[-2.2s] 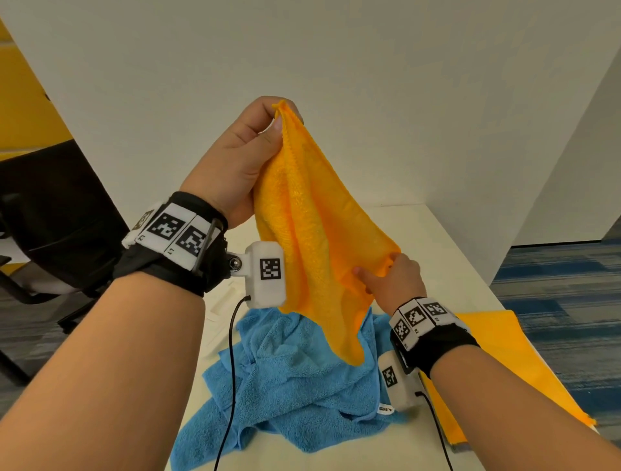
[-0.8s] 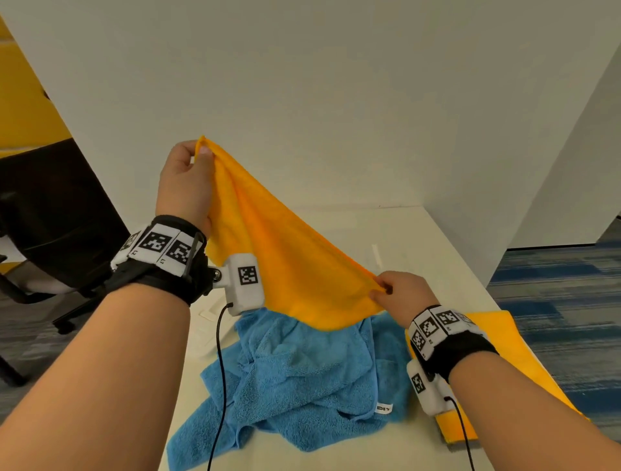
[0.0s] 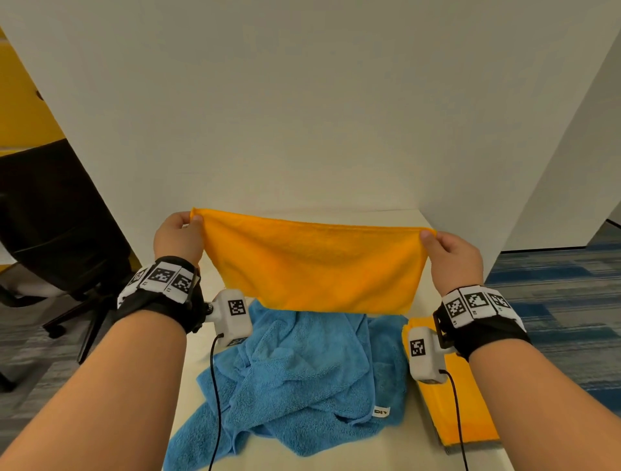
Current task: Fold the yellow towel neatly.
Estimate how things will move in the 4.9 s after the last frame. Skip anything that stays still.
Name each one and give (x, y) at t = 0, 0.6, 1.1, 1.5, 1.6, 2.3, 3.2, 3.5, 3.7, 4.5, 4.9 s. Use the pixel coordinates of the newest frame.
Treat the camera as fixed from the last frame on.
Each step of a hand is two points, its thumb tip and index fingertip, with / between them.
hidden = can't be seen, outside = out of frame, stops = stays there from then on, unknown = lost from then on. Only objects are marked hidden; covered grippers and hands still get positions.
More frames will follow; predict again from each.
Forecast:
yellow towel: (312, 265) (325, 264) (337, 265) (342, 270) (342, 268) (339, 280) (330, 297) (334, 295) (348, 270) (346, 272) (336, 293)
left hand: (194, 214)/(197, 213) (203, 231)/(207, 221) (214, 235)/(230, 224) (231, 230)/(236, 230) (232, 230)/(235, 232) (255, 229)/(249, 218) (319, 240)/(309, 227) (323, 254)/(317, 241) (333, 286)/(334, 284) (288, 257)/(281, 258) (327, 235)/(319, 230)
right hand: (425, 231)/(420, 247) (439, 227)/(444, 225) (451, 223)/(455, 221) (459, 214)/(460, 215) (462, 214)/(462, 215) (445, 208)/(444, 196) (323, 240)/(329, 236) (334, 226)/(344, 225) (345, 211)/(356, 212) (361, 213)/(369, 214) (339, 226)/(347, 225)

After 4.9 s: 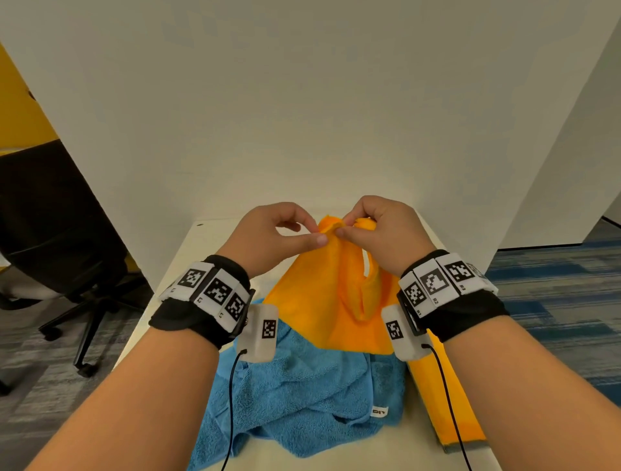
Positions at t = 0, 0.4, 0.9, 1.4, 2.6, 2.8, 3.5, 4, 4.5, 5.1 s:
yellow towel: (333, 294) (333, 294) (319, 289) (310, 259) (318, 279) (321, 283) (337, 295) (338, 282) (312, 287) (294, 261)
left hand: (324, 235)/(316, 230) (321, 227)/(324, 223) (287, 204)/(285, 187) (194, 210)/(188, 207) (223, 218)/(222, 227) (265, 214)/(261, 224) (325, 224)/(325, 230) (319, 236)/(328, 223) (311, 230)/(313, 224) (270, 204)/(276, 197)
right hand: (336, 227)/(344, 225) (333, 229)/(341, 226) (354, 200)/(363, 206) (424, 207)/(420, 198) (412, 207)/(413, 216) (380, 209)/(379, 221) (331, 225)/(333, 227) (335, 235)/(333, 223) (331, 258)/(341, 241) (340, 264)/(363, 276)

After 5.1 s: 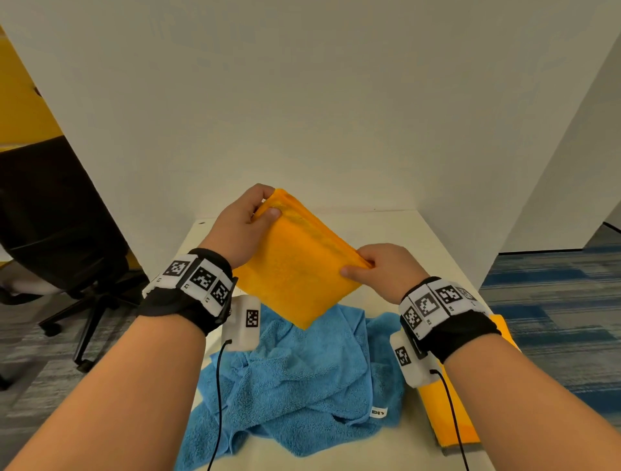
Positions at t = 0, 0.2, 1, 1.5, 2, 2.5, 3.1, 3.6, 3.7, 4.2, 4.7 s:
yellow towel: (296, 260) (301, 257) (310, 290) (331, 271) (303, 274) (303, 330) (370, 309) (445, 327) (461, 333) (484, 357) (478, 362)
left hand: (274, 203)/(279, 196) (262, 201)/(266, 197) (314, 226)/(324, 219) (289, 261)/(277, 258) (275, 217)/(280, 216) (316, 261)/(317, 250) (328, 282)/(322, 284) (403, 273)/(396, 274) (428, 293)/(413, 284) (446, 341)/(417, 323) (450, 392)/(417, 349)
right hand: (342, 264)/(365, 276) (358, 240)/(372, 249) (309, 263)/(318, 229) (347, 218)/(349, 239) (345, 246)/(366, 240) (317, 268)/(322, 283) (419, 256)/(418, 283) (505, 294)/(503, 321) (520, 299)/(524, 324) (530, 320)/(540, 347) (523, 362)/(521, 340)

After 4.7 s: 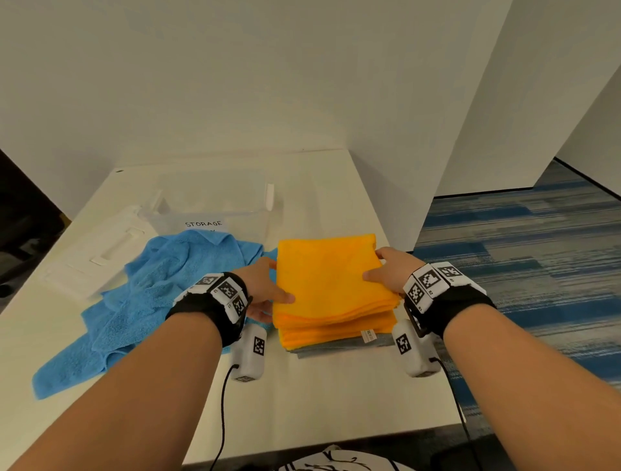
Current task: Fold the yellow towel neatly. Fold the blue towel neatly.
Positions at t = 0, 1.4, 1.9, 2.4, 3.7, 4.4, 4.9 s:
yellow towel: (330, 278) (314, 286) (286, 275) stops
blue towel: (180, 272) (180, 272) (180, 272) (180, 272) (117, 260) (95, 224) (109, 166)
left hand: (293, 303)/(281, 271) (260, 287)/(251, 253) (179, 289)/(175, 268) (147, 286)/(150, 281) (136, 230)/(139, 218) (114, 148)/(82, 153) (67, 102)/(73, 115)
right hand: (363, 273)/(375, 257) (334, 264)/(352, 265) (238, 249)/(252, 243) (196, 271)/(224, 264) (173, 206)/(173, 203) (161, 139)/(179, 147) (242, 82)/(250, 99)

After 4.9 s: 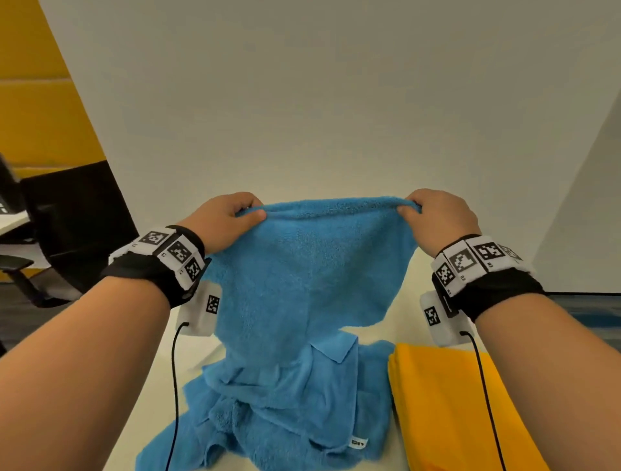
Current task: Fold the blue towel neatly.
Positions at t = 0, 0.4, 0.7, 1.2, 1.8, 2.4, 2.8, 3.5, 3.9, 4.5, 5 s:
blue towel: (309, 272) (318, 273) (308, 263) (307, 264) (298, 275) (301, 272) (294, 259) (286, 258) (296, 259) (263, 294) (298, 255)
left hand: (264, 210)/(262, 218) (228, 199)/(222, 202) (206, 186)/(209, 193) (223, 163)/(230, 159) (298, 190)/(300, 183) (301, 187)/(300, 183) (276, 166)/(279, 165) (240, 177)/(238, 180) (251, 180)/(255, 168) (279, 184)/(299, 180) (289, 177)/(300, 173)
right hand: (405, 201)/(406, 214) (429, 191)/(424, 196) (426, 186)/(424, 186) (404, 168)/(409, 173) (315, 191)/(308, 186) (311, 196)/(313, 185) (336, 246)/(314, 243) (342, 189)/(344, 189) (368, 180)/(365, 176) (339, 196)/(341, 192) (299, 210)/(316, 207)

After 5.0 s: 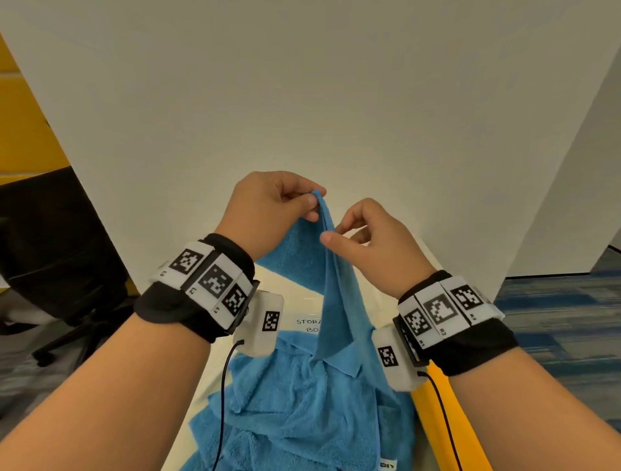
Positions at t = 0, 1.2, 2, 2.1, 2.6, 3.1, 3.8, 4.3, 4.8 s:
blue towel: (332, 286) (306, 281) (294, 286) (297, 287) (301, 285) (291, 284) (264, 285) (292, 315) (289, 292)
left hand: (313, 196)/(326, 191) (291, 183)/(298, 180) (210, 193)/(215, 189) (205, 204)/(208, 202) (191, 227)/(192, 228) (170, 227)/(169, 225) (295, 206)/(302, 203) (304, 183)/(311, 177) (212, 173)/(217, 165)
right hand: (326, 232)/(343, 227) (344, 272)/(362, 287) (388, 293)/(408, 310) (404, 282)/(416, 301) (413, 262)/(415, 261) (434, 239)/(425, 238) (316, 283)/(333, 247) (315, 310)/(313, 303) (374, 301)/(382, 311)

